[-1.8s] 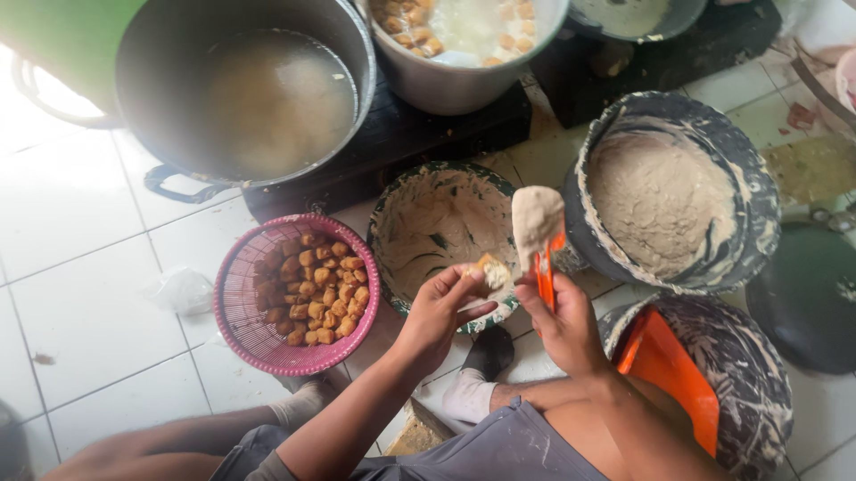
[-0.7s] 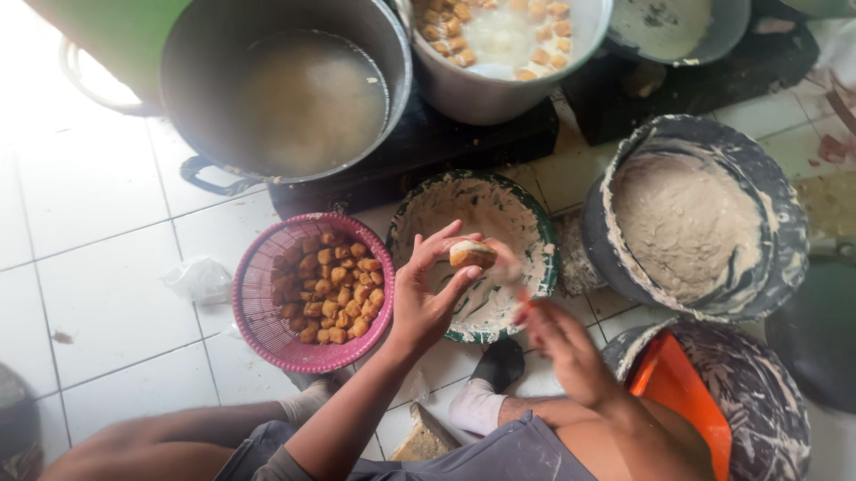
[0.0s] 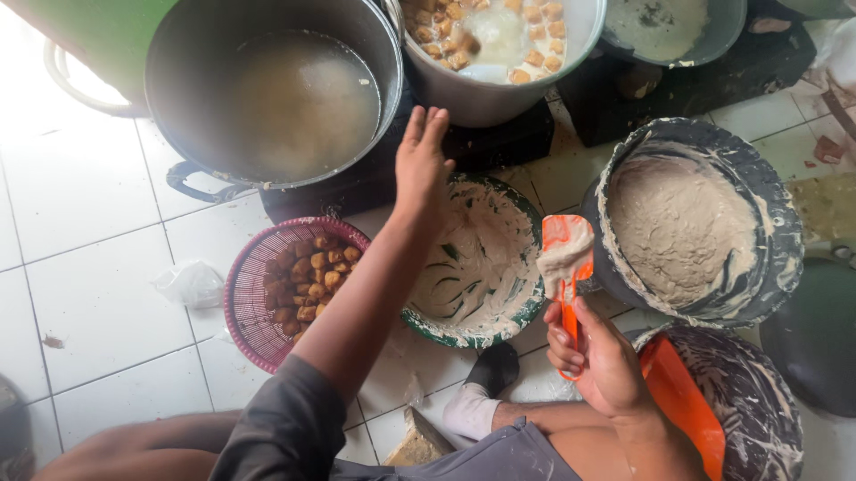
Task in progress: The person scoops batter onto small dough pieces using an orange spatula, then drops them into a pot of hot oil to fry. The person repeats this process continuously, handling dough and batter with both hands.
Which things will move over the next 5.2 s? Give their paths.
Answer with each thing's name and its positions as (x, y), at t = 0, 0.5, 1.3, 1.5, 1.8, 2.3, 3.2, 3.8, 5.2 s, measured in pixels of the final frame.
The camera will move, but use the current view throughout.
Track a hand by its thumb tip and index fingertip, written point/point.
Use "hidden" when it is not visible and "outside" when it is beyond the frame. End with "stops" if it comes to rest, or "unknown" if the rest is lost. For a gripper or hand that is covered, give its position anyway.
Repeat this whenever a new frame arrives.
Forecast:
orange spatula: (567, 278) (511, 285) (411, 282) (447, 260) (521, 275) (549, 284) (559, 286) (565, 281) (650, 277)
small golden dough piece: hidden hidden hidden hidden (429, 296) (520, 317) (518, 325) (517, 314) (458, 280)
left hand: (438, 124)/(418, 115) (335, 325)/(309, 299) (318, 339)/(303, 336) (333, 316)/(323, 321) (418, 288)/(430, 297) (499, 306)/(509, 305) (527, 331)/(509, 320) (512, 308)/(520, 316) (470, 303)/(461, 282)
right hand: (585, 300)/(555, 318) (529, 302)/(522, 294) (418, 294)/(411, 288) (453, 278)/(448, 277) (513, 302)/(515, 307) (519, 333)/(521, 315) (528, 332)/(533, 320) (533, 322)/(536, 321) (649, 295)/(642, 289)

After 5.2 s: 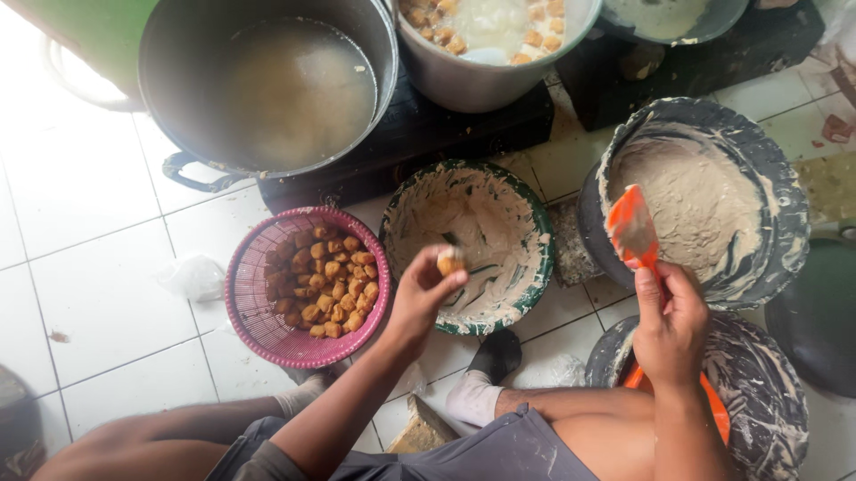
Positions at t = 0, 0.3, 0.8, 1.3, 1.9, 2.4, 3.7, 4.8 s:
orange spatula: (642, 254) (610, 248) (517, 261) (447, 264) (411, 261) (517, 268) (538, 278) (590, 258)
small golden dough piece: (451, 262) (457, 150) hidden hidden hidden hidden hidden hidden
left hand: (463, 284)/(454, 265) (464, 171)/(440, 158) (348, 306)/(311, 281) (319, 323)/(305, 305) (307, 313)/(305, 309) (476, 300)/(471, 289) (480, 315)/(470, 242) (435, 121)/(413, 104)
right hand: (641, 271)/(635, 266) (617, 274)/(604, 267) (536, 285)/(526, 283) (455, 274)/(450, 264) (415, 274)/(405, 270) (493, 313)/(506, 303) (548, 303)/(549, 286) (607, 282)/(569, 294)

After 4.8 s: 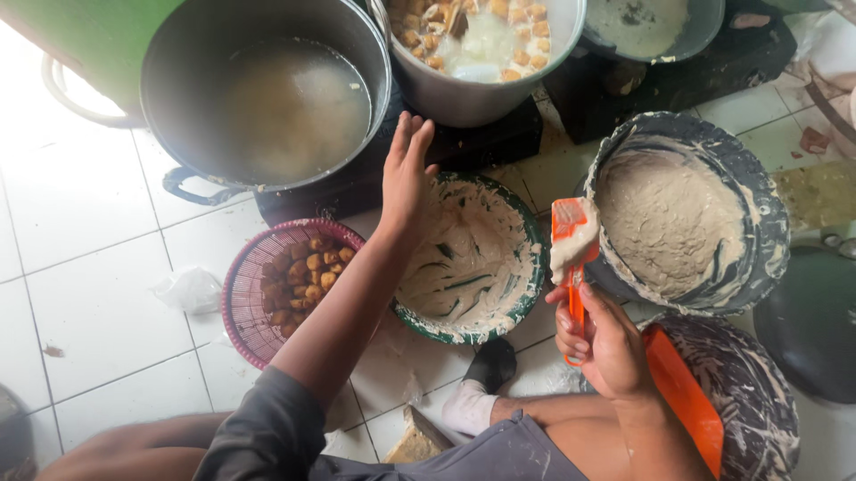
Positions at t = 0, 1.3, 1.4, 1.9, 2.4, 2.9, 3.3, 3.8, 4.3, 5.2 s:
orange spatula: (574, 265) (530, 278) (518, 281) (541, 288) (529, 288) (529, 277) (512, 294) (528, 293) (548, 270) (467, 286)
small golden dough piece: hidden (446, 297) (479, 319) (496, 339) (488, 322) (487, 332) (478, 291) (470, 287) (438, 308) hidden
left hand: (425, 137)/(406, 121) (432, 298)/(451, 285) (461, 315)/(488, 299) (484, 338)/(490, 324) (464, 310)/(483, 317) (477, 327)/(491, 323) (477, 290)/(477, 279) (476, 316)/(446, 247) (440, 304)/(430, 284) (348, 334)/(334, 330)
right hand: (591, 287)/(555, 299) (504, 326)/(506, 317) (491, 339)/(495, 316) (510, 344)/(515, 324) (503, 333)/(510, 323) (508, 326)/(505, 325) (526, 319)/(501, 326) (535, 315)/(546, 305) (558, 296)/(565, 291) (490, 291)/(484, 286)

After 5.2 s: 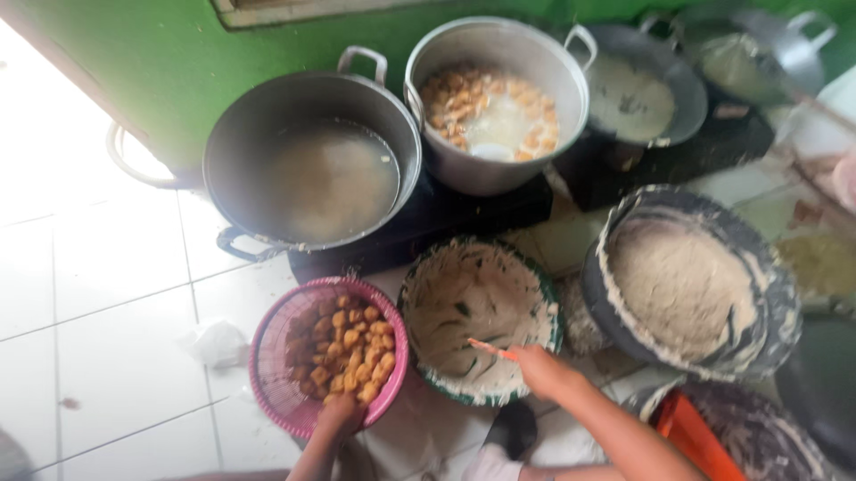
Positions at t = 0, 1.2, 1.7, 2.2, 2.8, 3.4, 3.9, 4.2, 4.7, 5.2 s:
orange spatula: (495, 350) (423, 344) (438, 320) (547, 331) (548, 353) (559, 349) (575, 347) (598, 328) (597, 331) (582, 324)
small golden dough piece: hidden (378, 366) (362, 380) (513, 366) (492, 334) (520, 355) (452, 328) (464, 285) hidden hidden
left hand: (373, 397)/(358, 393) (384, 366)/(377, 367) (369, 378)/(357, 376) (529, 372)/(518, 355) (495, 329)/(492, 332) (524, 378)/(509, 320) (458, 346)/(455, 335) (462, 293)/(469, 290) (370, 342)/(349, 325) (337, 335)/(318, 315)
right hand: (517, 355)/(511, 350) (419, 338)/(414, 330) (435, 332)/(431, 322) (530, 371)/(533, 361) (559, 370)/(544, 389) (573, 371)/(579, 358) (589, 360)/(567, 377) (617, 344)/(587, 362) (613, 347)/(585, 362) (596, 348)/(574, 357)

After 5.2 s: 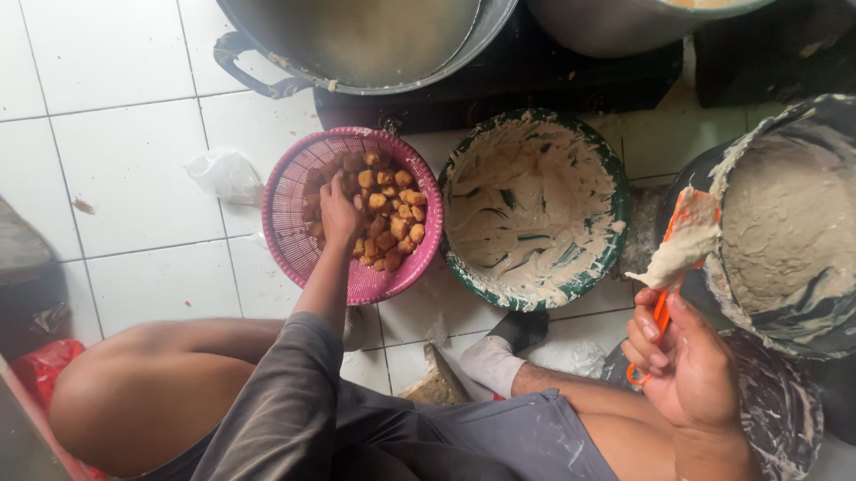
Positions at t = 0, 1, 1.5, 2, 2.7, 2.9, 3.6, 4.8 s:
orange spatula: (675, 267) (666, 286) (676, 306) (665, 309) (665, 301) (667, 300) (663, 311) (627, 274)
small golden dough piece: hidden (492, 224) (609, 331) (600, 333) (586, 336) (579, 301) (610, 301) hidden
left hand: (359, 193)/(341, 164) (482, 227)/(493, 217) (582, 339)/(586, 328) (584, 354)/(585, 319) (583, 342)/(595, 342) (576, 305)/(579, 306) (614, 332)/(616, 269) (402, 240)/(390, 223)
right hand: (682, 301)/(645, 301) (640, 322)/(621, 319) (616, 345)/(629, 330) (610, 342)/(613, 324) (616, 335)/(616, 326) (626, 332)/(616, 333) (665, 342)/(667, 332) (631, 308)/(615, 302)

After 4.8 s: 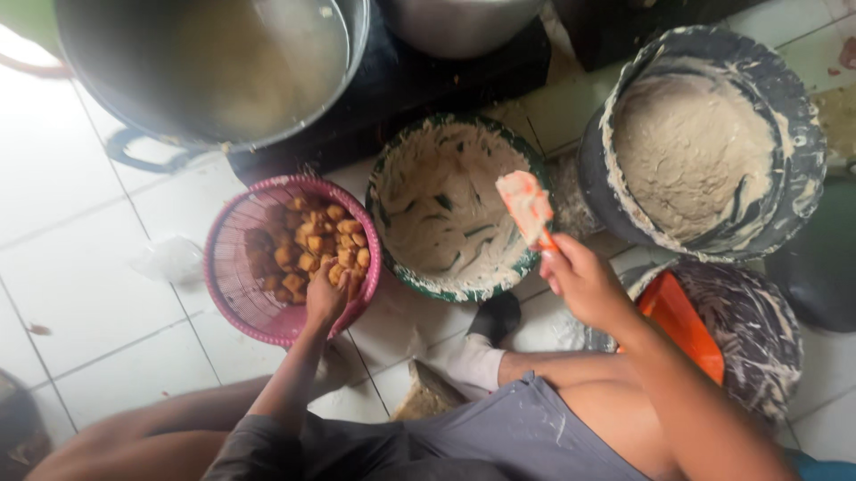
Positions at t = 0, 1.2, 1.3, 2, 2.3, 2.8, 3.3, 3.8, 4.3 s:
orange spatula: (536, 227) (425, 270) (423, 268) (553, 241) (550, 234) (551, 250) (567, 255) (580, 254) (557, 258)
small golden dough piece: hidden hidden hidden hidden hidden (394, 246) (532, 301) (529, 300) (507, 241)
left hand: (348, 265)/(334, 253) (408, 276)/(409, 281) (419, 284)/(416, 283) (304, 292)/(293, 277) (316, 277)/(305, 252) (382, 257)/(388, 239) (518, 325)/(511, 322) (523, 297)/(537, 295) (510, 249)/(512, 231)
right hand: (549, 256)/(536, 255) (434, 279)/(421, 270) (435, 273)/(423, 274) (568, 267)/(550, 266) (565, 260)/(546, 259) (548, 279)/(540, 281) (541, 305)/(548, 289) (552, 300)/(556, 288) (569, 282)/(542, 287)

